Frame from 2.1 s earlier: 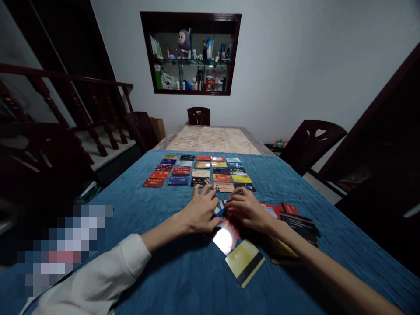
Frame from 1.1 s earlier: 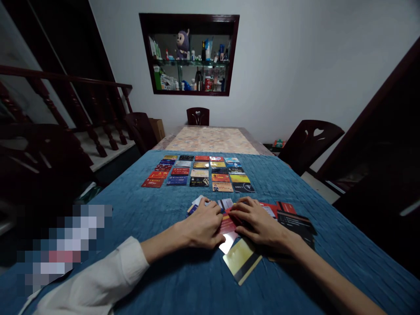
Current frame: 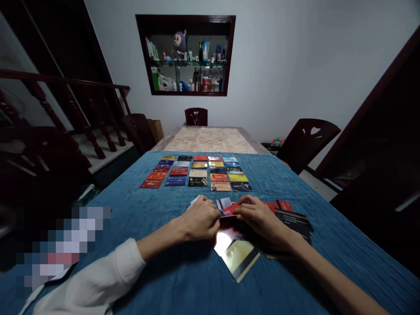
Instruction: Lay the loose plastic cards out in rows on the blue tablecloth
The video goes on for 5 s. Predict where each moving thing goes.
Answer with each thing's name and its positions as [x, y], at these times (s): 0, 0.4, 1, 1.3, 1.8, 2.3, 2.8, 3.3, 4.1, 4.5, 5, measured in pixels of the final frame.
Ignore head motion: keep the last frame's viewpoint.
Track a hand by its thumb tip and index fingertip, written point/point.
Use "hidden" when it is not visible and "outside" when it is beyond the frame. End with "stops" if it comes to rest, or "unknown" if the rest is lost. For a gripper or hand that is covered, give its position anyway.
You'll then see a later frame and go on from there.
red plastic card: [228, 216] [228, 211] [226, 210] [227, 206] [227, 205] [222, 209] [223, 210] [223, 207] [224, 207] [224, 205] [224, 203]
left hand: [219, 222]/[216, 227] [214, 216]/[215, 220] [211, 213]/[216, 217] [211, 214]/[219, 216] [218, 208]/[223, 204] [214, 212]/[219, 213] [214, 214]/[218, 214] [209, 208]/[217, 206] [212, 209]/[220, 203] [210, 206]/[219, 199] [213, 207]/[220, 193]
right hand: [237, 216]/[229, 216] [235, 213]/[229, 211] [236, 209]/[234, 211] [237, 202]/[234, 203] [231, 200]/[223, 198] [221, 206]/[217, 206] [235, 209]/[226, 206] [234, 211]/[227, 201] [236, 208]/[230, 200] [234, 208]/[228, 196] [231, 208]/[227, 195]

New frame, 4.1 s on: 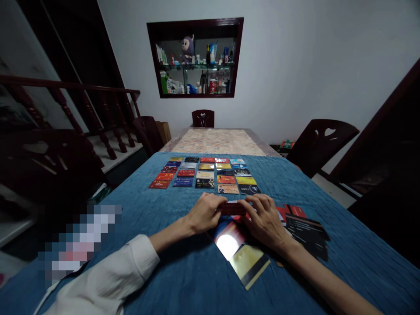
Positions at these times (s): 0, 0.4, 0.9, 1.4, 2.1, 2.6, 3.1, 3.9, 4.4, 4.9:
red plastic card: [232, 209] [230, 207] [230, 204] [221, 197] [197, 179] [185, 169] [184, 167] [184, 169] [185, 170] [188, 172]
left hand: [219, 211]/[228, 206] [218, 208]/[227, 202] [221, 209]/[228, 195] [215, 203]/[222, 191] [193, 190]/[199, 179] [181, 179]/[187, 171] [179, 176]/[184, 172] [178, 177]/[182, 176] [176, 177]/[182, 175] [184, 176]/[188, 174]
right hand: [245, 211]/[238, 202] [243, 211]/[236, 199] [239, 211]/[235, 197] [234, 206]/[229, 192] [211, 191]/[209, 179] [198, 177]/[196, 174] [193, 174]/[193, 173] [192, 175]/[193, 175] [193, 175]/[193, 175] [204, 176]/[202, 176]

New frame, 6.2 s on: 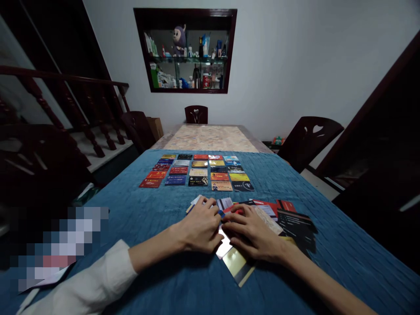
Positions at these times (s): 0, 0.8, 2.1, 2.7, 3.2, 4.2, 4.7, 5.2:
red plastic card: [225, 240] [228, 226] [232, 212] [232, 211] [238, 208] [226, 211] stops
left hand: [223, 236]/[217, 227] [225, 237]/[219, 224] [219, 213]/[224, 214] [218, 211]/[223, 212] [220, 212]/[225, 212] [220, 213]/[225, 213] [217, 212]/[224, 209] [216, 210]/[224, 206]
right hand: [230, 240]/[221, 231] [234, 231]/[229, 218] [241, 213]/[235, 209] [244, 212]/[240, 212] [248, 204]/[242, 203] [233, 210]/[228, 210] [243, 209]/[235, 206] [240, 209]/[231, 203]

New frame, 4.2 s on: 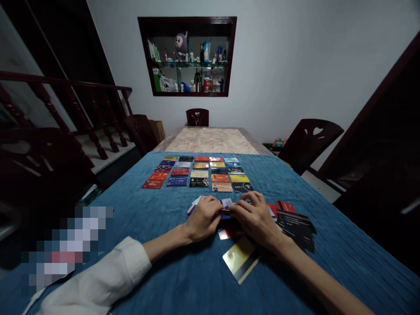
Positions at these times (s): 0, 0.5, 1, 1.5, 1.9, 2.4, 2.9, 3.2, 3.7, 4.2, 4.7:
red plastic card: [226, 211] [229, 210] [228, 209] [227, 207] [226, 204] [227, 205] [226, 205] [225, 206] [213, 194] [188, 174] [177, 168]
left hand: [220, 213]/[226, 213] [217, 212]/[224, 209] [216, 210]/[225, 206] [213, 208]/[223, 204] [214, 208]/[224, 200] [214, 210]/[224, 200] [215, 211]/[224, 198] [216, 211]/[223, 197] [206, 203]/[214, 189] [184, 183]/[190, 174] [174, 176]/[179, 170]
right hand: [233, 210]/[228, 210] [243, 209]/[235, 206] [240, 209]/[231, 203] [236, 210]/[232, 200] [240, 208]/[233, 198] [239, 209]/[233, 197] [237, 211]/[233, 198] [238, 211]/[234, 198] [227, 202]/[221, 188] [203, 181]/[199, 177] [191, 175]/[189, 174]

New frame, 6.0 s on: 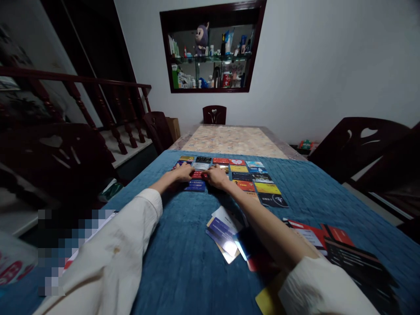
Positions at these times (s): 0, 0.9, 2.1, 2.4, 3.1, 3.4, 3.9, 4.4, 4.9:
black plastic card: hidden [268, 235] [273, 247] [273, 247] [271, 243] [270, 242] [270, 232] [271, 231] [269, 228]
left hand: [189, 179]/[193, 177] [202, 176]/[203, 178] [262, 244]/[274, 238] [264, 249]/[276, 243] [266, 246]/[266, 240] [265, 237]/[267, 239] [256, 234]/[275, 227] [261, 233]/[273, 230] [256, 228]/[267, 225]
right hand: [205, 178]/[202, 176] [225, 181]/[222, 182] [285, 238]/[278, 234] [288, 255]/[278, 241] [290, 258]/[277, 242] [292, 243]/[279, 237] [292, 240]/[277, 226] [290, 240]/[275, 226] [289, 239]/[278, 222]

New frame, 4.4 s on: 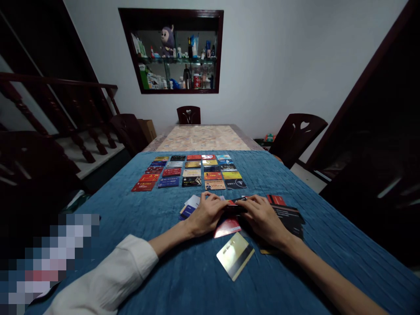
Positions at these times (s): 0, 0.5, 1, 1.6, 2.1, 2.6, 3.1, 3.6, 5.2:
black plastic card: [234, 209] [232, 207] [232, 207] [232, 204] [232, 205] [232, 207] [226, 198] [206, 176] [180, 159]
left hand: [222, 211]/[232, 206] [219, 208]/[227, 204] [219, 208]/[227, 203] [218, 208]/[225, 196] [219, 211]/[225, 195] [218, 211]/[225, 195] [211, 204]/[217, 188] [191, 183]/[199, 169] [171, 163]/[174, 159]
right hand: [244, 211]/[234, 203] [243, 210]/[234, 199] [245, 209]/[237, 200] [243, 208]/[238, 196] [242, 209]/[238, 196] [241, 210]/[236, 197] [233, 201]/[228, 188] [213, 180]/[206, 168] [184, 161]/[182, 158]

